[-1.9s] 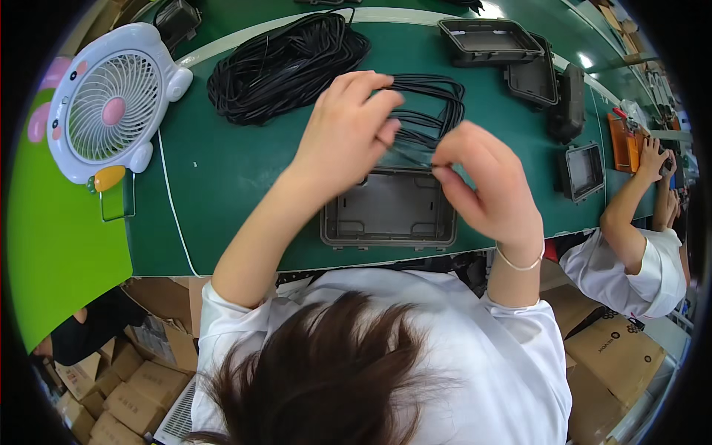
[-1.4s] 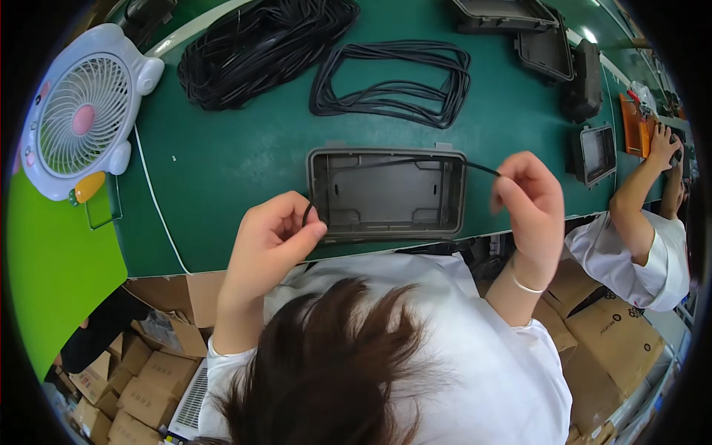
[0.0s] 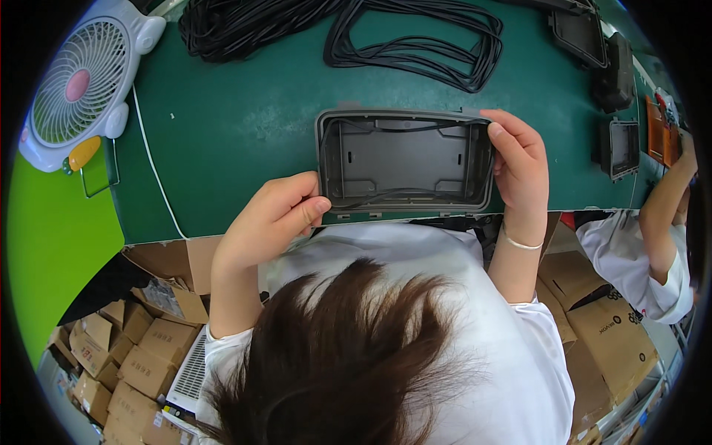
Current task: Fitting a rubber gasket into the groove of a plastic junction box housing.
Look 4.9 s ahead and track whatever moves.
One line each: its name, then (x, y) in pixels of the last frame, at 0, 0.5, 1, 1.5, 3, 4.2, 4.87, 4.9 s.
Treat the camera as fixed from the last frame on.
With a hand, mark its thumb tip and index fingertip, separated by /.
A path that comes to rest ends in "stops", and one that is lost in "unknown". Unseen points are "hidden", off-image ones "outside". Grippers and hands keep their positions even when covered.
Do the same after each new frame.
dark gray plastic junction box housing: (405, 162) (411, 166) (417, 160) (418, 164) (419, 164) (437, 169) stops
black rubber gasket loop: (404, 161) (411, 165) (417, 160) (417, 163) (420, 164) (436, 171) stops
left hand: (328, 199)/(307, 215) (327, 195)/(319, 202) (331, 160)/(333, 132) (330, 163)/(319, 167) (337, 167)/(324, 179) (400, 91)/(381, 125) (387, 97)/(366, 128) (388, 97)/(366, 128)
right hand: (490, 126)/(476, 114) (501, 141)/(502, 120) (501, 153)/(504, 117) (502, 165)/(511, 168) (497, 112)/(482, 103) (500, 103)/(483, 89) (483, 97)/(461, 82) (478, 98)/(461, 82)

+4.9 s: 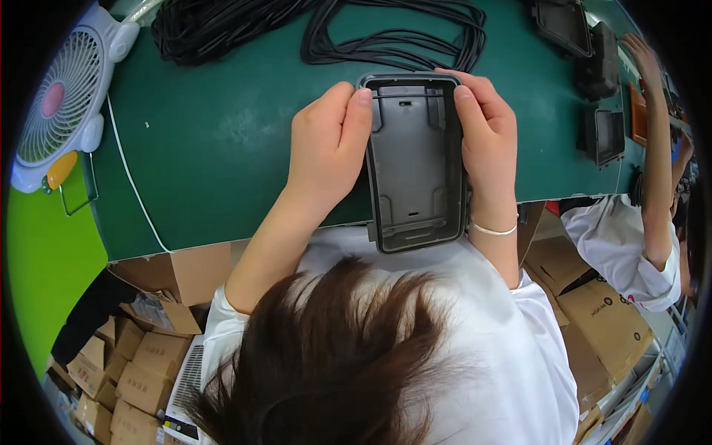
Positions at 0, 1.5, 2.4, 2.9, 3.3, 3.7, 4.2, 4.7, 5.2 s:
dark gray plastic junction box housing: (414, 162) (398, 156) (390, 142) (390, 140) (390, 137) (390, 136) (395, 141) (396, 131) (532, 118)
black rubber gasket loop: (414, 165) (398, 156) (390, 142) (390, 140) (390, 137) (390, 136) (395, 141) (397, 133) hidden
left hand: (366, 92)/(345, 126) (364, 131)/(345, 168) (355, 164)/(331, 196) (362, 195)/(332, 217) (368, 203)/(333, 214) (372, 212)/(336, 215) (326, 166)/(298, 118) (395, 168)/(385, 89) outside
right hand: (459, 90)/(441, 74) (447, 104)/(436, 84) (442, 134)/(418, 118) (461, 141)/(433, 129) (447, 162)/(430, 139) (456, 172)/(438, 156) (443, 185)/(487, 121) (424, 186)/(453, 122) (543, 159)/(558, 131)

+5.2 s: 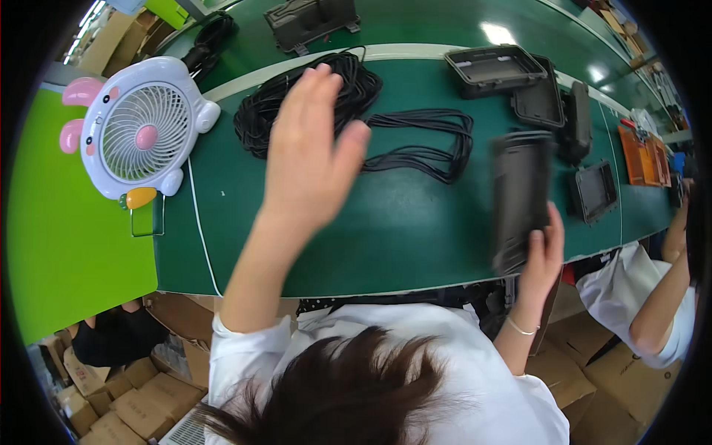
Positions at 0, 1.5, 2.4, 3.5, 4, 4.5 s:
dark gray plastic junction box housing: (521, 200) (540, 160) stops
left hand: (362, 130)/(334, 81) (451, 285)/(462, 262) (358, 274)/(365, 242) (328, 282)/(316, 291) (329, 280)/(312, 293) (329, 277)/(323, 296)
right hand: (535, 233)/(545, 205) (474, 268)/(486, 201) (476, 137)/(482, 135) (458, 213)/(462, 209) (460, 215)/(452, 206) (458, 212)/(449, 210)

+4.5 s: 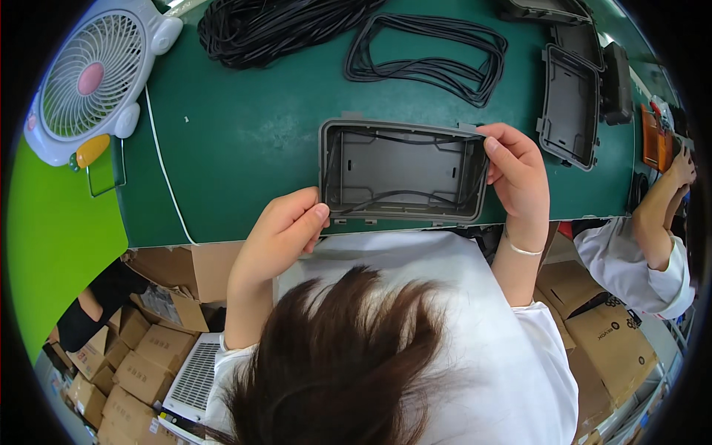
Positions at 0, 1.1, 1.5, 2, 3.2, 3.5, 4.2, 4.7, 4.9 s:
dark gray plastic junction box housing: (403, 171) (422, 178) (420, 177) (423, 181) (419, 176) (420, 179) (425, 181) stops
black rubber gasket loop: (403, 170) (422, 178) (420, 177) (423, 181) (419, 176) (420, 181) (425, 181) stops
left hand: (324, 205)/(316, 229) (337, 176)/(330, 168) (334, 169)/(325, 170) (335, 166)/(324, 170) (343, 132)/(366, 146) (379, 112)/(378, 146) (383, 127)/(373, 163) stops
right hand: (485, 140)/(473, 134) (510, 173)/(515, 163) (505, 175)/(510, 177) (505, 183)/(510, 188) (507, 144)/(482, 137) (475, 111)/(454, 97) (469, 112)/(447, 97) (465, 110)/(445, 101) (463, 106)/(440, 102)

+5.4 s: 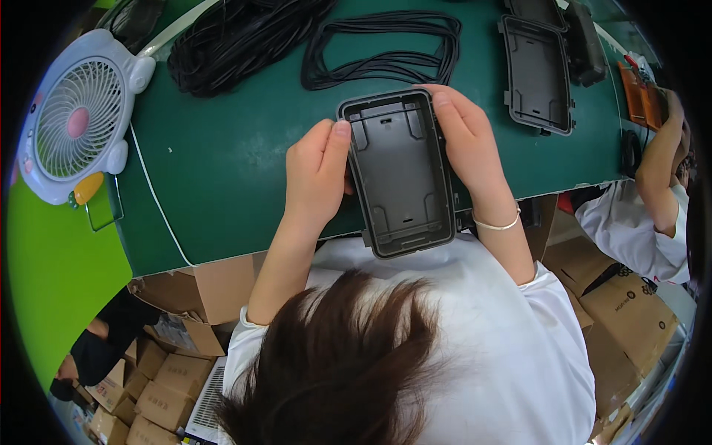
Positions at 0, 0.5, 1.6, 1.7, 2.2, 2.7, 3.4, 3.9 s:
dark gray plastic junction box housing: (398, 172) (397, 166) (392, 145) (394, 145) (388, 135) (389, 139) (390, 139) (554, 81)
black rubber gasket loop: (398, 172) (397, 167) (393, 153) (394, 154) (390, 147) (389, 149) (388, 147) (392, 143)
left hand: (345, 125)/(344, 160) (353, 152)/(351, 193) (377, 209)/(354, 231) (378, 213)/(352, 230) (373, 217)/(349, 222) (392, 227)/(362, 215) (424, 228)/(410, 155) (407, 207)/(391, 128)
right hand: (435, 100)/(417, 95) (445, 107)/(422, 125) (443, 162)/(428, 157) (454, 162)/(431, 158) (452, 182)/(436, 166) (422, 212)/(433, 159) (426, 208)/(446, 150) (433, 188)/(458, 119)

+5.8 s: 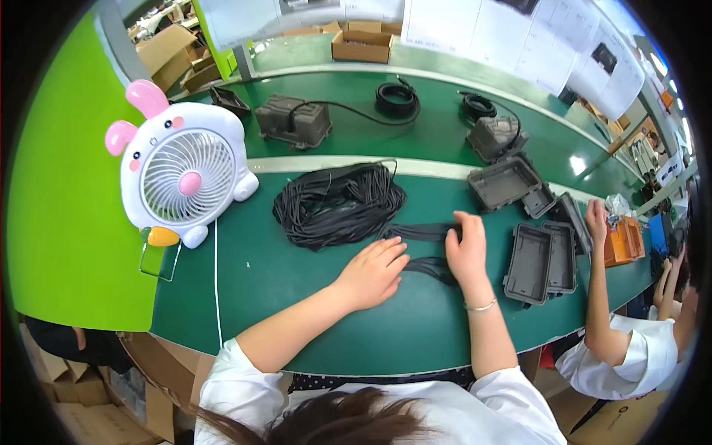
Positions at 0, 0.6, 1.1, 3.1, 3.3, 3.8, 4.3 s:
left hand: (396, 280)/(405, 258) (390, 284)/(404, 263) (389, 281)/(401, 263) (388, 279)/(398, 265) (387, 279)/(397, 265) (368, 232)/(347, 205) (361, 197)/(346, 197)

